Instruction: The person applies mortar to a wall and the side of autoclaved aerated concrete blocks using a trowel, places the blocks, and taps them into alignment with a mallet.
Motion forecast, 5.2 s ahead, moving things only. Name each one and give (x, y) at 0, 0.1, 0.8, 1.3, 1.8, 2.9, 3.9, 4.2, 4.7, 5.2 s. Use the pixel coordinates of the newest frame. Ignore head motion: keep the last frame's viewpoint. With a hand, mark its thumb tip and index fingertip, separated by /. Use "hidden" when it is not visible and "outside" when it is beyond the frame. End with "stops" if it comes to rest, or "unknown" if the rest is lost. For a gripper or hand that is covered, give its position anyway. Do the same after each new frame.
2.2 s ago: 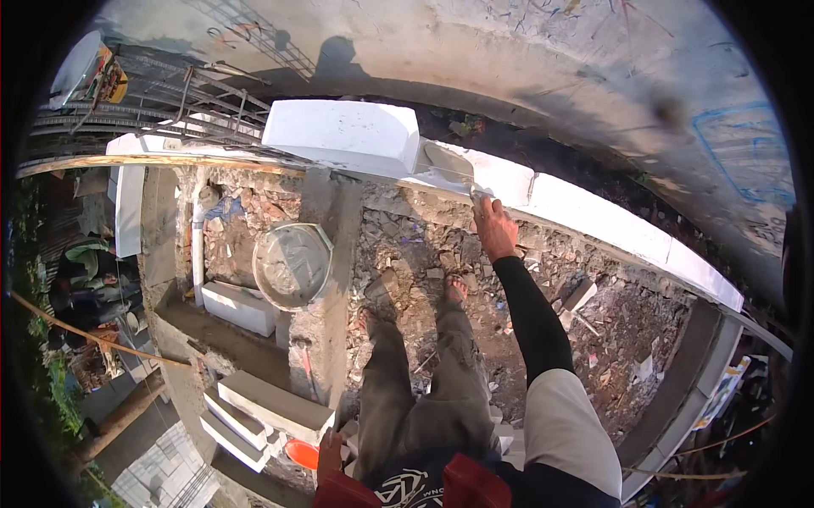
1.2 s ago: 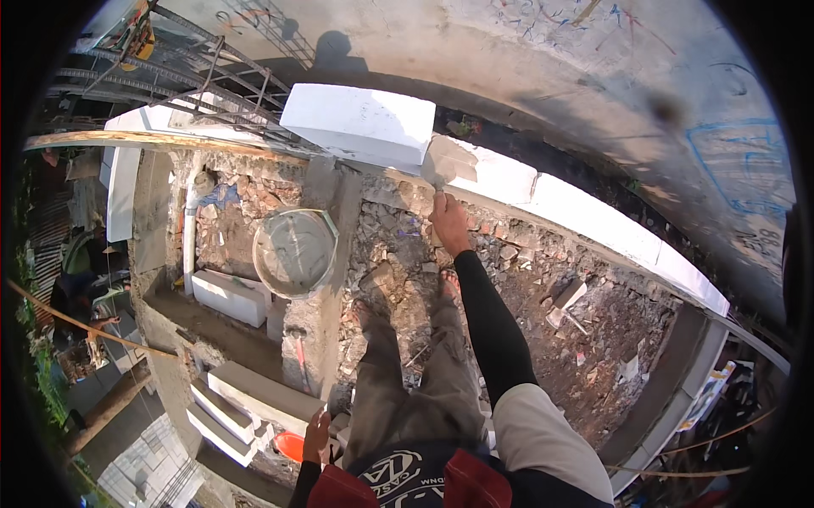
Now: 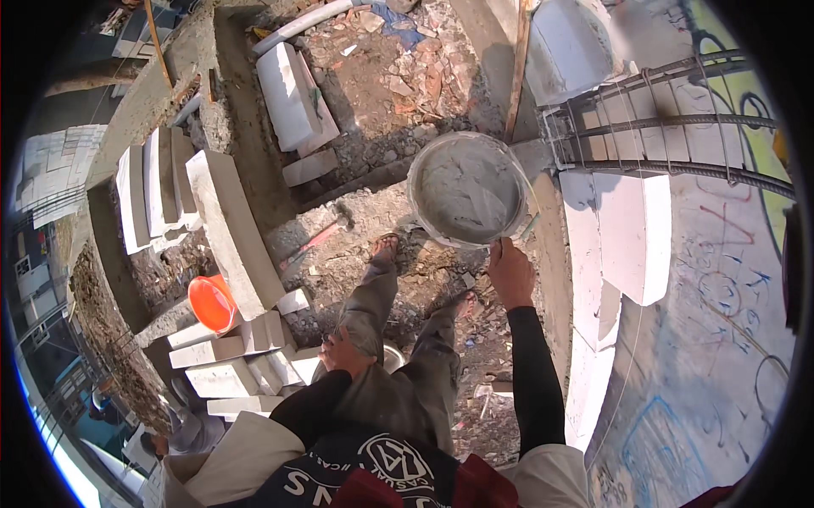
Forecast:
metal masonry trowel: (491, 213) (492, 202) (471, 217) (567, 324) (601, 339) (598, 291) (591, 328) (557, 371) (493, 210) (462, 220)
left hand: (374, 362)/(340, 326) (373, 358)/(341, 323) (369, 354)/(342, 314) (358, 355)/(342, 314) (357, 357)/(341, 313) (358, 357)/(341, 313) (352, 357)/(337, 316) (364, 361)/(343, 322) (375, 355)/(350, 321) (362, 348)/(340, 312)
right hand: (497, 246)/(502, 248) (498, 227)/(505, 230) (481, 246)/(473, 251) (562, 359)/(549, 358) (583, 362)/(590, 360) (590, 309)/(576, 298) (572, 342)/(563, 339) (541, 384)/(537, 382) (495, 241)/(504, 243) (465, 240)/(465, 243)

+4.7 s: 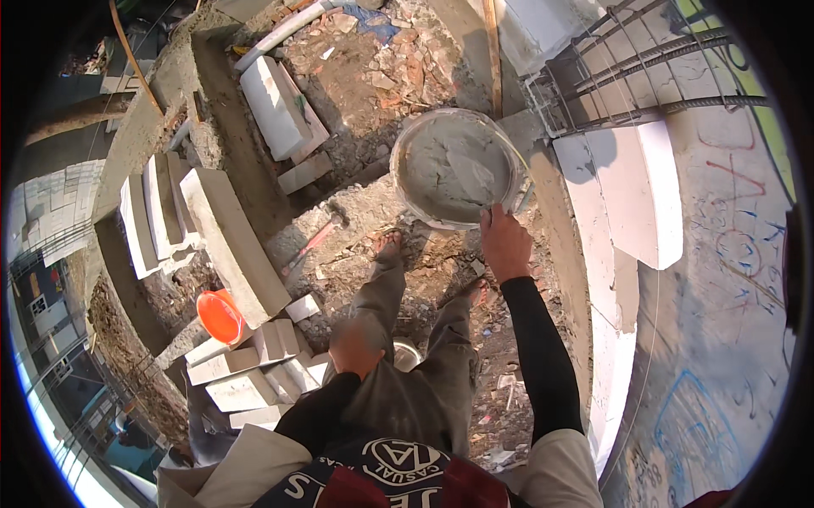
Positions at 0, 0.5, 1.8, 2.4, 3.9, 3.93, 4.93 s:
metal masonry trowel: (477, 184) (448, 201) (609, 346) (613, 337) (497, 216) (492, 201) (533, 279)
left hand: (382, 354)/(352, 321) (367, 347)/(341, 314) (368, 361)/(358, 322) (376, 344)/(366, 304) (375, 357)/(353, 321) (375, 356)/(353, 319) (362, 344)/(352, 307)
right hand: (484, 217)/(495, 218) (454, 221)/(457, 225) (595, 362)/(601, 361) (601, 351)/(592, 351) (492, 251)/(496, 254) (492, 239)/(497, 243) (535, 317)/(516, 318)

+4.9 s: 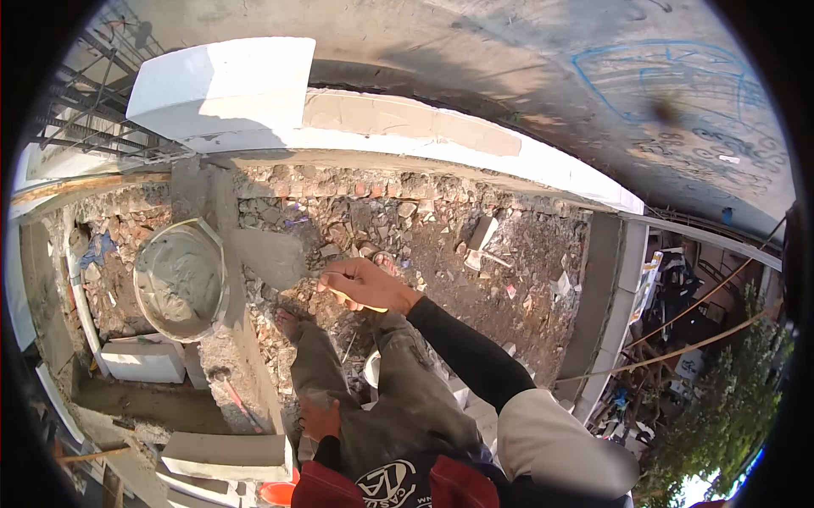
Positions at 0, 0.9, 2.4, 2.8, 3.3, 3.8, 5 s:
metal masonry trowel: (282, 263) (516, 174) (526, 165) (447, 218) (207, 281) (228, 287) (314, 203)
left hand: (336, 406)/(299, 398) (303, 431)/(289, 433) (334, 436)/(331, 437) (356, 438)/(340, 432) (350, 445)/(346, 439) (340, 442)/(341, 438) (274, 449)/(268, 438)
right hand: (325, 278)/(324, 294) (519, 200)/(525, 193) (530, 191)/(520, 197) (458, 256)/(458, 247) (227, 267)/(226, 257) (228, 276)/(229, 264) (327, 247)/(330, 231)

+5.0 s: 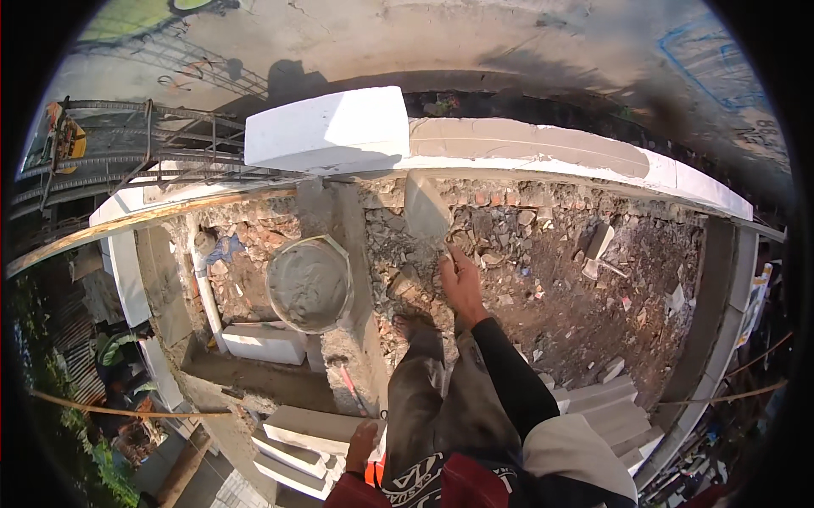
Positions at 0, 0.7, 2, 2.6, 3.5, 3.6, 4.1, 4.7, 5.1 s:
metal masonry trowel: (430, 218) (421, 163) (412, 231) (317, 288) (327, 294) (328, 296) (449, 183) (415, 151) (414, 186)
left hand: (375, 430)/(372, 420) (382, 417)/(382, 411) (411, 424)/(408, 414) (451, 415)/(426, 406) (437, 420)/(411, 407) (432, 421)/(407, 407) (411, 410)/(392, 397) (419, 406)/(402, 393) (423, 406)/(405, 396)
right hand: (442, 258)/(446, 243) (440, 199)/(448, 186) (433, 271)/(442, 251) (327, 298)/(333, 291) (351, 307)/(353, 315) (348, 311)/(348, 316) (463, 227)/(463, 215) (440, 195)/(447, 175) (432, 221)/(441, 203)

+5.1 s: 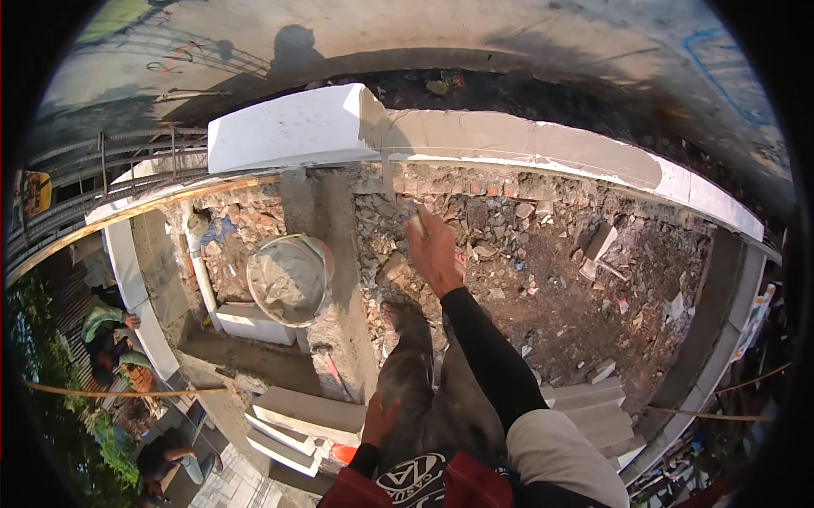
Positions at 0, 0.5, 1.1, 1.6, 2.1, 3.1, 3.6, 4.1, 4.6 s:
metal masonry trowel: (392, 184) (379, 159) (390, 155) (330, 284) (311, 286) (311, 286) (330, 255) (343, 240) (296, 300)
white aerated concrete block: (312, 415) (312, 415) (312, 415) (312, 415) (312, 415) (311, 413) (309, 410) (318, 409) (326, 407)
left hand: (398, 403)/(383, 390) (401, 403)/(384, 390) (409, 402)/(393, 391) (419, 398)/(408, 390) (413, 413)/(411, 408) (361, 422)/(372, 425) (333, 423)/(337, 418) (354, 427)/(362, 426) (377, 432)/(386, 428)
right hand: (409, 224)/(420, 204) (391, 207)/(402, 189) (388, 193)/(398, 190) (381, 297)/(369, 275) (352, 250)/(344, 250) (368, 370)/(366, 351) (339, 256)/(335, 227) (361, 234)/(366, 213) (329, 304)/(344, 305)

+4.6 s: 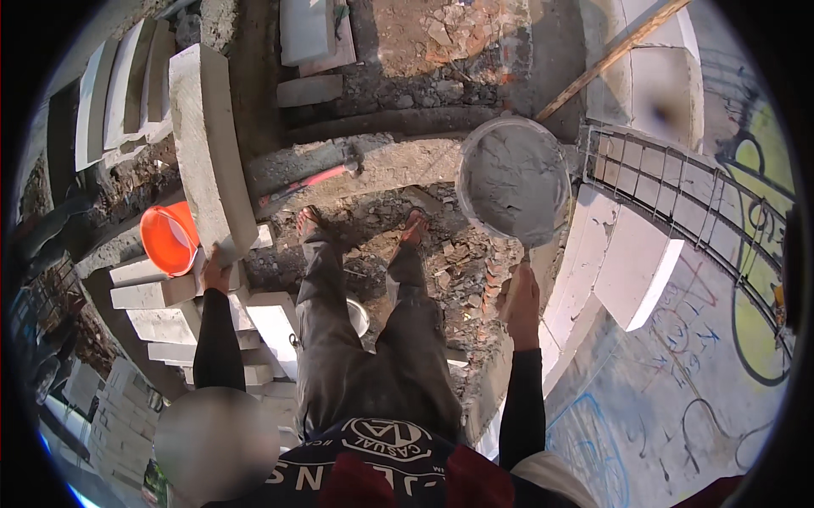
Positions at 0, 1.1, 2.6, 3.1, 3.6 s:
metal masonry trowel: (530, 231) (242, 189) (225, 56) (246, 10) (265, 35)
white aerated concrete block: (212, 152) (233, 144) (229, 141) (229, 134) (233, 147)
left hand: (212, 245)/(216, 247) (234, 255)/(255, 243) (232, 262)/(259, 250) (233, 258)/(260, 244) (239, 259)/(264, 243)
right hand: (521, 268)/(511, 274) (257, 181)/(273, 171) (219, 62)/(246, 52) (235, 14)/(259, 20) (260, 45)/(276, 58)

